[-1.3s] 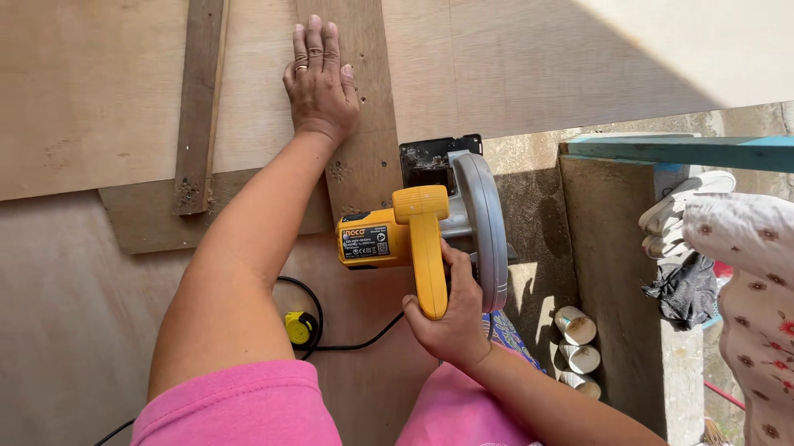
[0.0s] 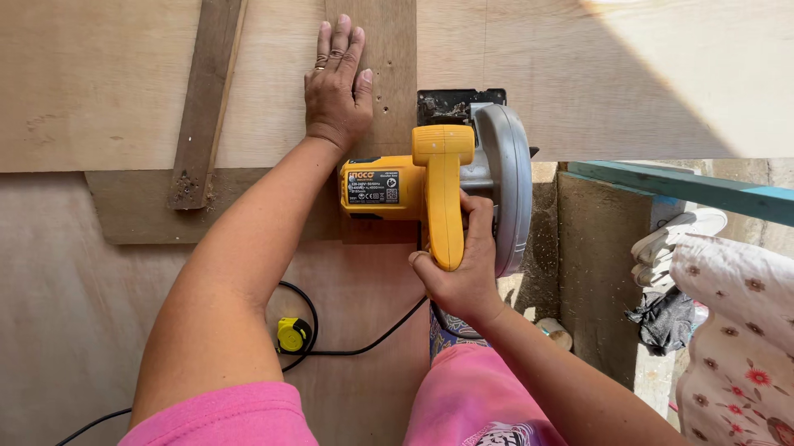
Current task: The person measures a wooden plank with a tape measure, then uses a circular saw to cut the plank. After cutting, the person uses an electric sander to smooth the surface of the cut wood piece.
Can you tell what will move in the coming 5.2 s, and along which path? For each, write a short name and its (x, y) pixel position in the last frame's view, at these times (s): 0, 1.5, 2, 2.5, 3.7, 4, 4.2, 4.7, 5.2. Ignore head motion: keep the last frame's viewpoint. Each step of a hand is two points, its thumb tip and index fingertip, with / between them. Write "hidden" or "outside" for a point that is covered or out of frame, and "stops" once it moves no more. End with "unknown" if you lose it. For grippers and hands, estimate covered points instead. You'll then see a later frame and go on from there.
yellow circular saw: (444, 188) (440, 86) (442, 35) outside outside outside outside outside outside
left hand: (366, 76)/(360, 29) (344, 69)/(345, 18) (334, 71)/(337, 18) (337, 70)/(334, 17) (342, 67)/(336, 16) (342, 70)/(337, 16) stops
right hand: (420, 251)/(451, 198) (415, 159)/(447, 100) (418, 104)/(449, 39) (424, 72)/(455, 4) (422, 14)/outside outside outside outside outside

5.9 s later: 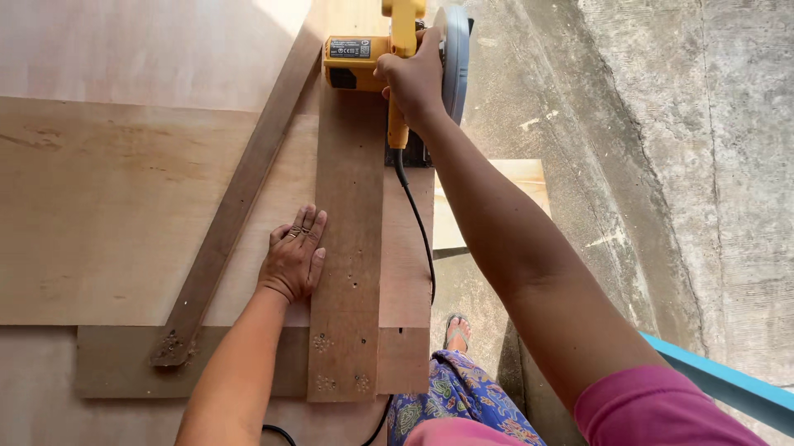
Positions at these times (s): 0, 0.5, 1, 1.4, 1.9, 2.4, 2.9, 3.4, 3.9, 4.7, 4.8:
yellow circular saw: (403, 68) (399, 64) (428, 106) (321, 132) (111, 352) (114, 435) outside outside stops
cut rectangular plywood piece: (515, 188) (515, 188) (515, 188) (515, 188) (515, 188) (515, 188) (515, 188) (515, 188) (515, 188) (556, 144) (573, 139)
left hand: (320, 250)/(322, 214) (318, 247)/(319, 211) (329, 248)/(327, 211) (331, 239)/(320, 207) (308, 394)/(320, 393) outside/(232, 442) outside (516, 278)/(500, 255) (461, 241)/(449, 251) (473, 219)/(469, 233) (501, 209)/(500, 223)
right hand: (382, 70)/(406, 47) (384, 74)/(406, 24) (394, 141)/(402, 98) (299, 203)/(255, 166) outside outside outside (472, 221)/(468, 213) (500, 253)/(496, 254) (529, 208)/(517, 220) (529, 200)/(529, 200)

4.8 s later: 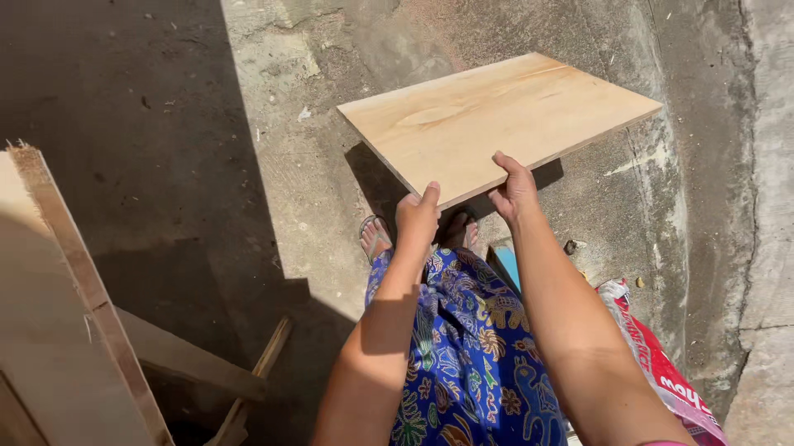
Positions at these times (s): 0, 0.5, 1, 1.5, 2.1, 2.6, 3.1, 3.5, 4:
cut rectangular plywood piece: (496, 124) (559, 61) outside outside outside outside outside outside outside
left hand: (433, 187)/(433, 207) (384, 356)/(300, 292) unknown
right hand: (492, 156)/(496, 151) (511, 114)/(556, 90) unknown

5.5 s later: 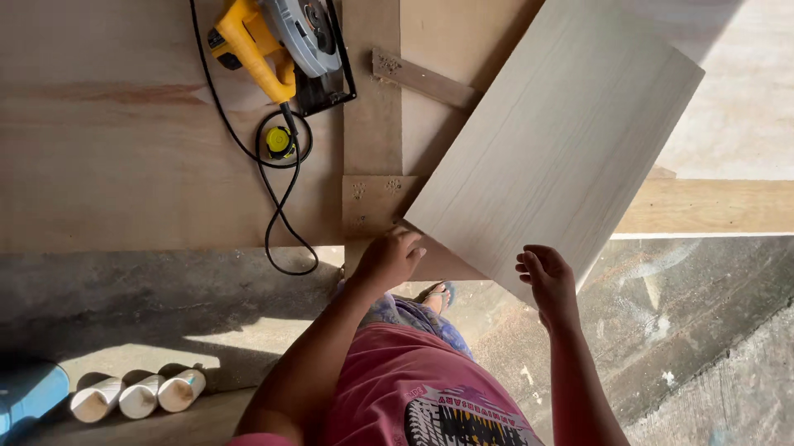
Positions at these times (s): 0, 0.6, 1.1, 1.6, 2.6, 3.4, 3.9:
yellow circular saw: (279, 47) (279, 47) (267, 22) (284, 27) outside outside hidden
yellow and black tape measure: (279, 141) (279, 141) (279, 141) (275, 123) (259, 6) (259, 6) hidden
left hand: (420, 252)/(419, 239) (300, 258)/(271, 241) (253, 206)/(250, 186) (260, 162)/(256, 122) (247, 115)/(256, 101) (483, 237)/(494, 219) (612, 287)/(607, 261)
right hand: (524, 252)/(525, 247) (349, 232)/(347, 219) (224, 62)/(254, 36) (229, 48)/(246, 44) (266, 48)/(279, 49) (558, 259)/(568, 243) (723, 296)/(729, 280)

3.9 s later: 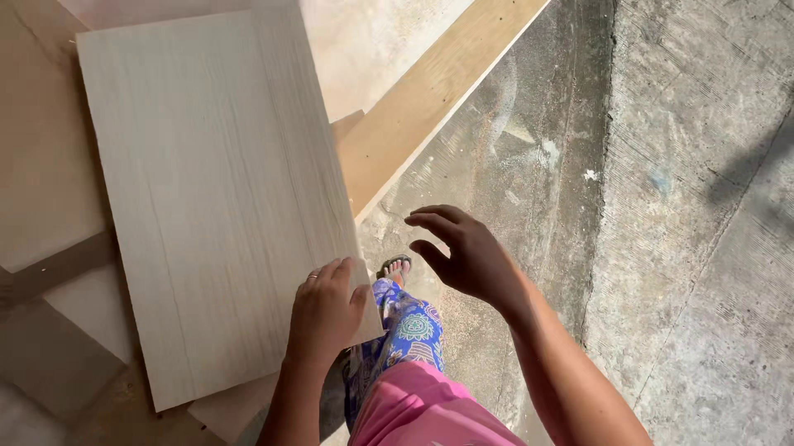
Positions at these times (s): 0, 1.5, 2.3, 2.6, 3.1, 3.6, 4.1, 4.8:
left hand: (366, 285)/(352, 260) outside outside outside outside outside outside outside
right hand: (413, 242)/(406, 223) outside outside outside outside outside unknown

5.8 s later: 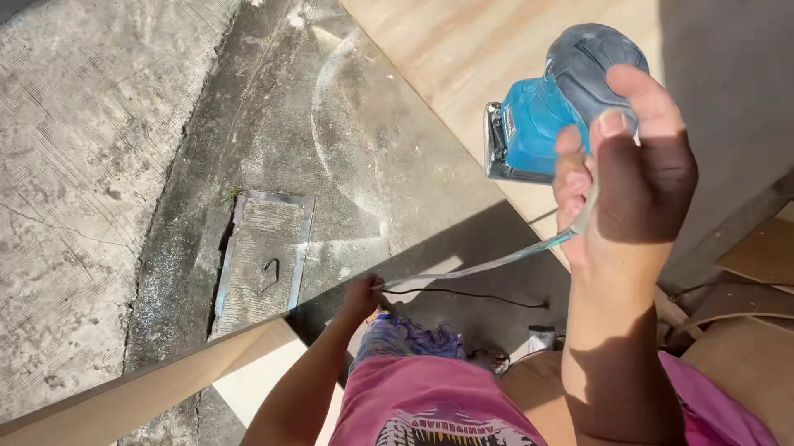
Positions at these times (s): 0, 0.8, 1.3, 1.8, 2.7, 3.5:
blue electric palm sander: (564, 109) outside outside outside outside outside
left hand: (374, 294)/(383, 285) outside outside outside outside outside
right hand: (612, 124)/(612, 77) outside outside outside outside outside

